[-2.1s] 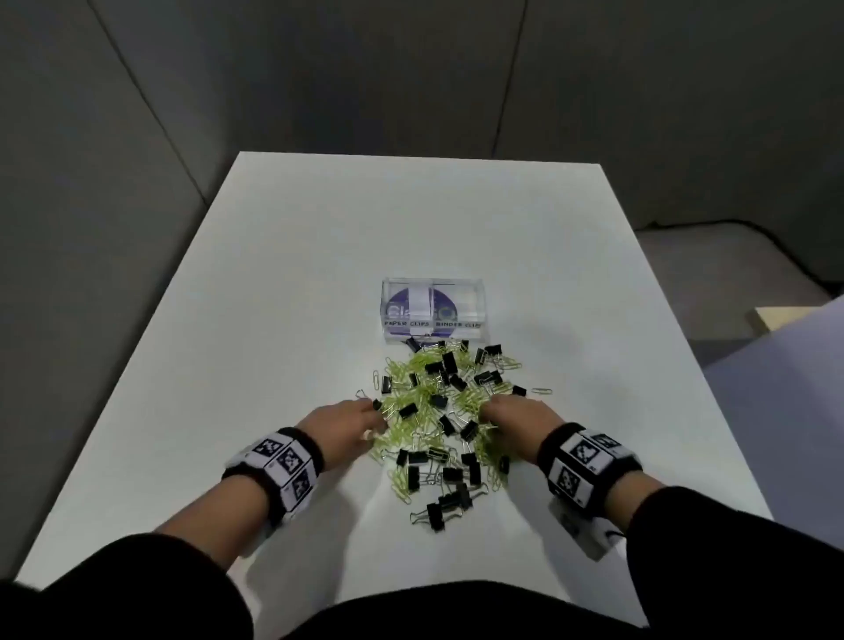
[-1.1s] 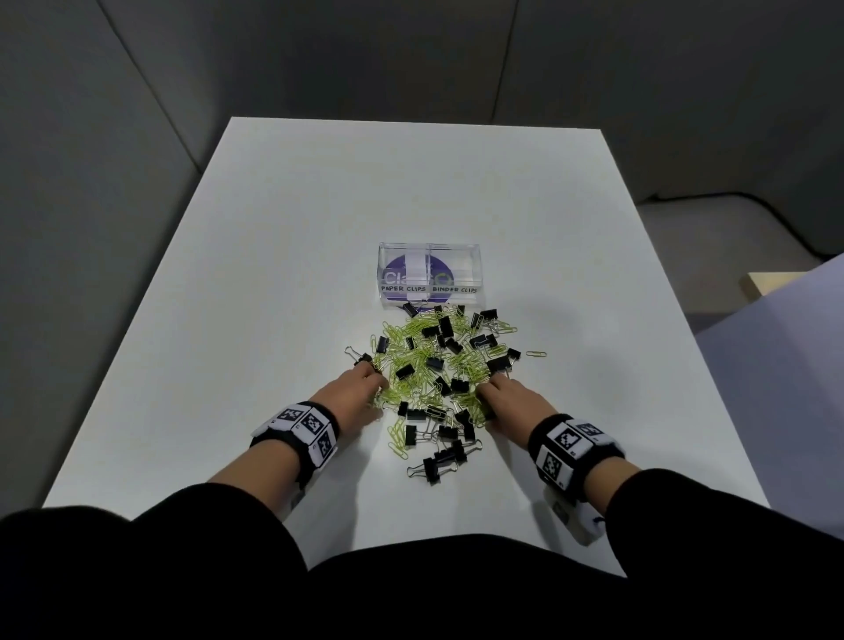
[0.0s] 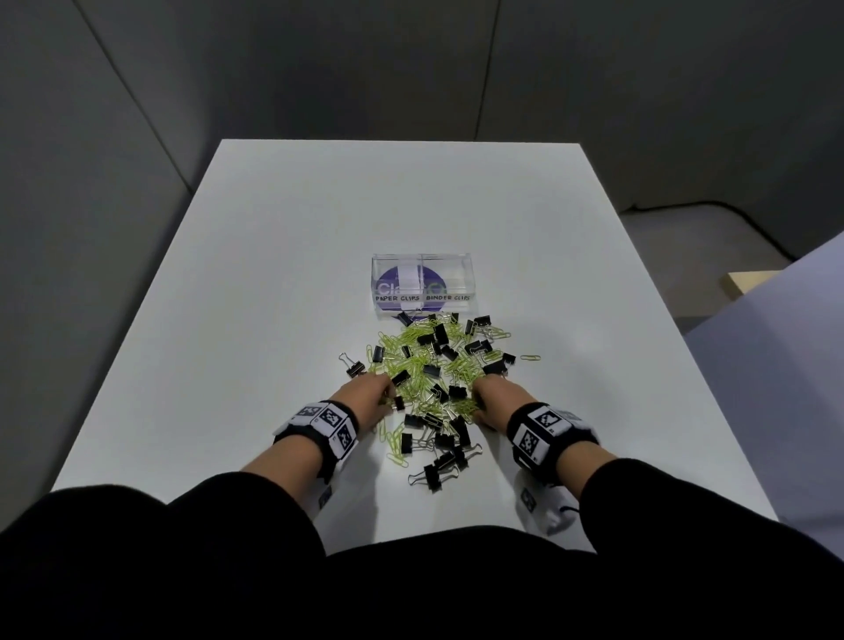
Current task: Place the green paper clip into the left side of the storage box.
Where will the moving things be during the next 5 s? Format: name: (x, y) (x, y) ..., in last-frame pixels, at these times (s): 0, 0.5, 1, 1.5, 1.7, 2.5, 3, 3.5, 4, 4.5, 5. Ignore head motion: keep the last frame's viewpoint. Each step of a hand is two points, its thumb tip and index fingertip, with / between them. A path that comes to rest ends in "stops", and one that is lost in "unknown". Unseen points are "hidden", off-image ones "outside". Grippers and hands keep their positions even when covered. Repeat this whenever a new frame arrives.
bunch of green paper clips: hidden hidden hidden hidden hidden (470, 377) (451, 331) (396, 252) (399, 283) stops
bunch of green paper clips: hidden hidden hidden hidden hidden hidden (402, 335) (396, 291) (391, 253) (406, 285) (397, 258)
left hand: (393, 404)/(391, 396) (380, 387)/(391, 385) (389, 383)/(393, 378) (416, 390)/(402, 374) (423, 383)/(410, 362) (420, 377)/(411, 371) (400, 337)/(396, 340) (364, 255)/(359, 261) (395, 251)/(393, 256) (403, 293)/(404, 286) (394, 239)/(397, 242)
right hand: (474, 409)/(478, 400) (484, 375)/(482, 374) (485, 355)/(490, 374) (471, 388)/(465, 355) (466, 382)/(461, 354) (464, 380)/(469, 375) (444, 338)/(455, 344) (394, 251)/(397, 258) (418, 254)/(410, 253) (459, 345)/(450, 328) (462, 359)/(452, 324)

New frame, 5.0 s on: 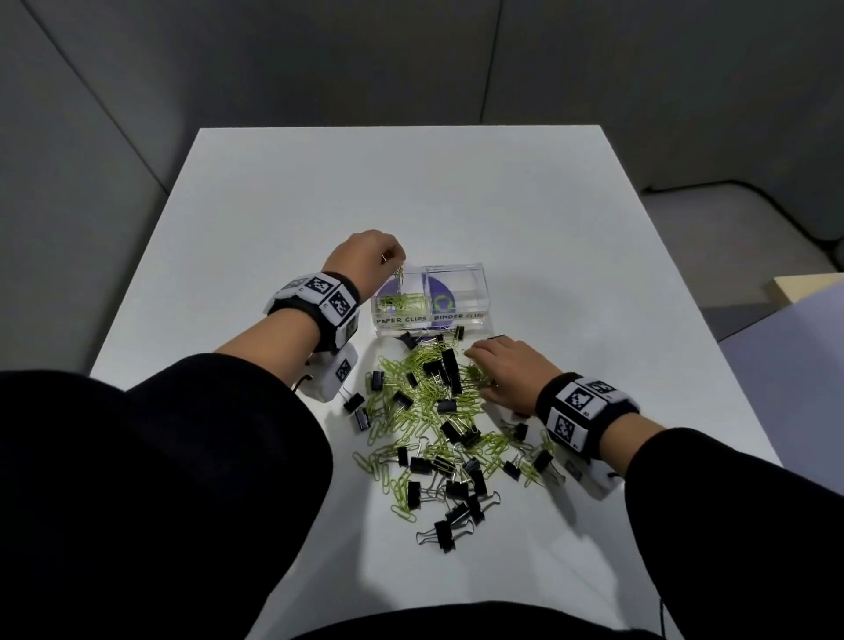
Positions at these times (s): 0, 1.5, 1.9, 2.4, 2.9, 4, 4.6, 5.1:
left hand: (395, 253)/(399, 256) (415, 388)/(416, 364) (413, 382)/(411, 368) (403, 372)/(413, 364) (411, 361)/(392, 378) (415, 387)/(400, 380) (416, 380)/(405, 374) (384, 369)/(390, 372)
right hand: (474, 388)/(462, 347) (466, 393)/(467, 378) (458, 399)/(463, 374) (464, 394)/(469, 380) (476, 370)/(467, 367) (469, 425)/(489, 394) (476, 408)/(486, 400) (480, 375)/(488, 375)

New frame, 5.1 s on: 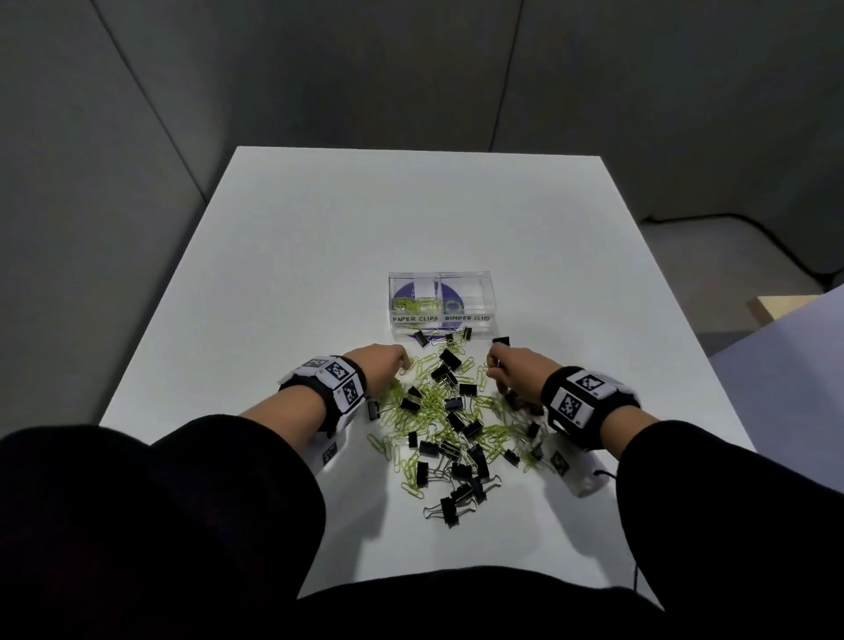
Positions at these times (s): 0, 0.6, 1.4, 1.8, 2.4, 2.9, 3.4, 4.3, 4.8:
left hand: (399, 358)/(404, 363) (378, 264)/(385, 272) (436, 308)/(438, 311) (412, 351)/(406, 341) (414, 358)/(418, 347) (410, 359)/(399, 345) (409, 359)/(410, 354) (412, 342)/(409, 352) (416, 368)/(410, 363)
right hand: (485, 367)/(493, 368) (421, 281)/(414, 278) (468, 341)/(453, 332) (473, 359)/(466, 344) (460, 338)/(458, 345) (459, 358)/(452, 349) (485, 347)/(481, 349) (482, 376)/(472, 359) (471, 369)/(469, 362)

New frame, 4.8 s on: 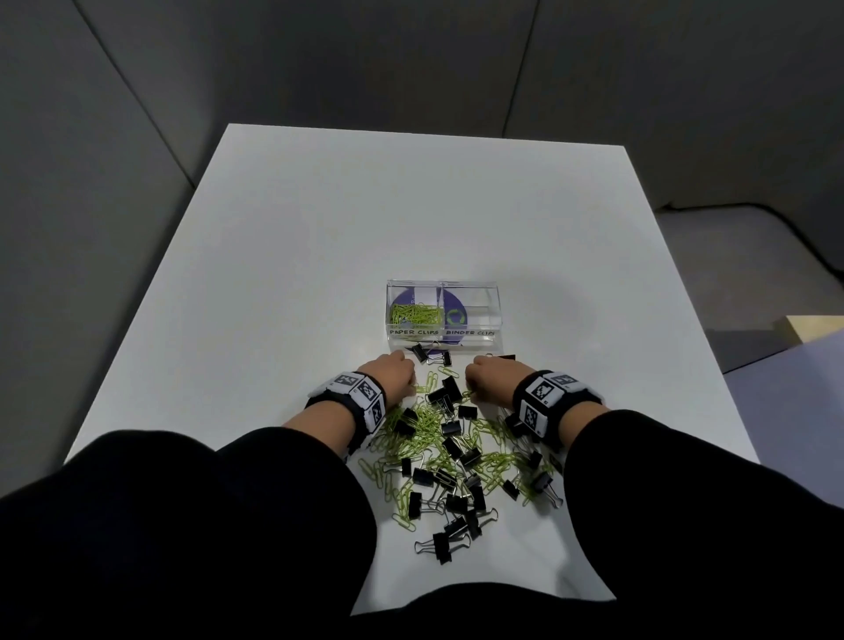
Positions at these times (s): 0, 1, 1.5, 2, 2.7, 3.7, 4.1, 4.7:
left hand: (412, 386)/(407, 378) (391, 309)/(386, 309) (408, 292)/(403, 289) (431, 334)/(431, 336) (399, 391)/(397, 385) (395, 376)/(402, 381) (377, 388)/(390, 384) (417, 436)/(411, 416)
right hand: (472, 390)/(469, 380) (441, 304)/(438, 309) (441, 301)/(439, 304) (528, 348)/(521, 345) (496, 396)/(487, 384) (484, 399)/(489, 395) (479, 380)/(481, 390) (458, 422)/(469, 405)

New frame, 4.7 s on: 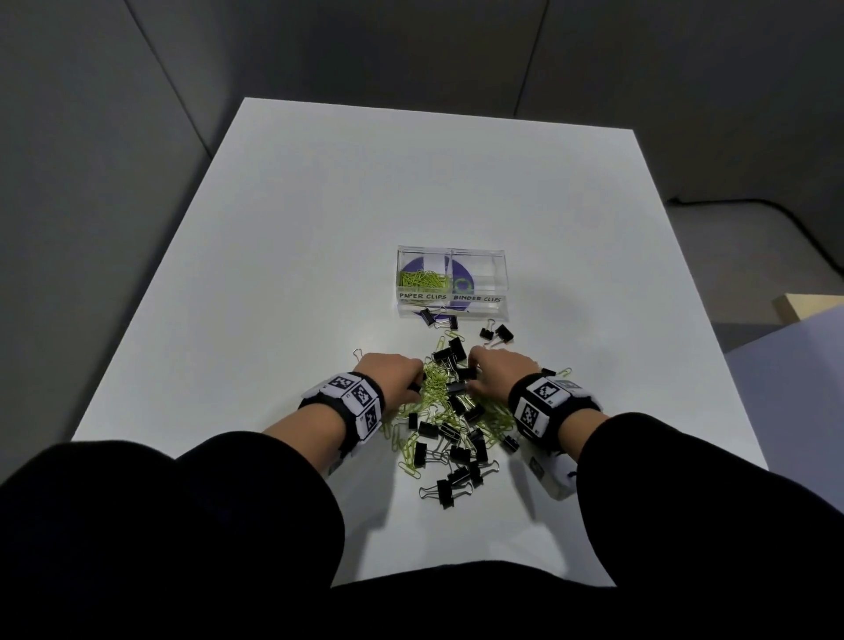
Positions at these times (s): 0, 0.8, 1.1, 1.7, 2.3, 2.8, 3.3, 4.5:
black binder clip: (505, 334) (505, 334) (505, 334) (505, 334) (505, 334) (512, 322) (528, 341) (528, 341)
black binder clip: hidden hidden hidden hidden (444, 358) (453, 356) (448, 344) (414, 335)
left hand: (424, 392)/(417, 375) (427, 397)/(395, 392) (428, 369)/(396, 374) (438, 346)/(432, 336) (459, 368)/(432, 347) (447, 354)/(433, 362) (449, 352)/(432, 337) (409, 347)/(402, 336)
right hand: (463, 381)/(473, 366) (455, 378)/(478, 387) (467, 359)/(487, 364) (457, 350)/(451, 333) (458, 367)/(460, 346) (504, 329)/(510, 310) (465, 359)/(469, 339) (454, 351)/(430, 329)

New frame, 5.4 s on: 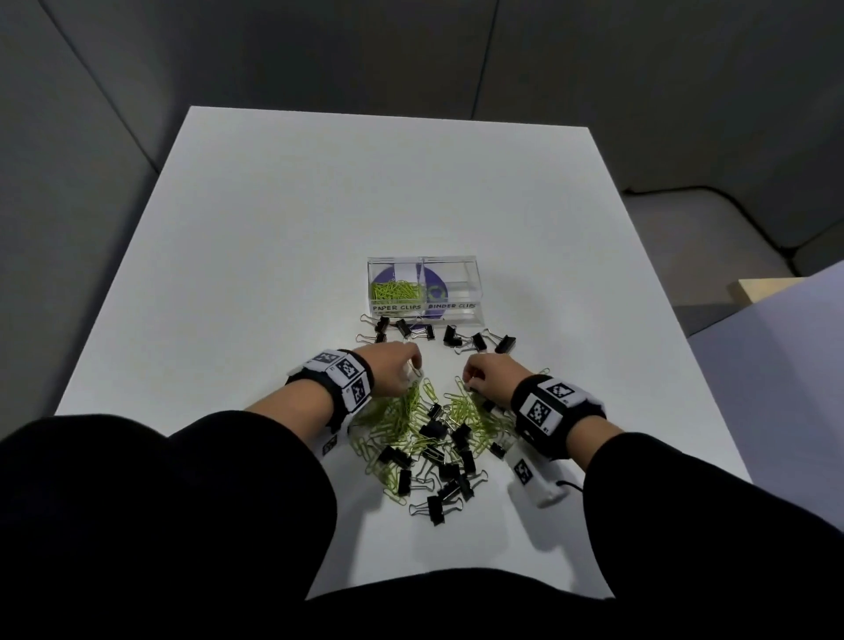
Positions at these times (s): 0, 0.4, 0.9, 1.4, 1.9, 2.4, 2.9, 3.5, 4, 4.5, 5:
bunch of green paper clips: (404, 406) (418, 404) (418, 403) (402, 397) (373, 289) (378, 254) hidden hidden hidden hidden hidden
black binder clip: hidden hidden hidden hidden (358, 377) (358, 377) (358, 377) (372, 394) (383, 404) (372, 422) (372, 392)
left hand: (403, 382)/(418, 363) (414, 435)/(429, 384) (412, 400)/(422, 386) (403, 384)/(408, 379) (374, 288)/(380, 287) (374, 251)/(383, 253) (410, 309)/(411, 311) (376, 412)/(385, 385) (385, 411)/(389, 399) (374, 435)/(382, 402) (380, 402)/(378, 380)
right hand: (470, 377)/(468, 378) (466, 407)/(459, 389) (456, 398)/(453, 391) (457, 397)/(455, 394) (460, 279)/(455, 280) (408, 264)/(402, 257) (420, 356)/(427, 358) (429, 409)/(417, 394) (418, 403)/(395, 373) (425, 423)/(413, 407) (430, 422)/(417, 412)

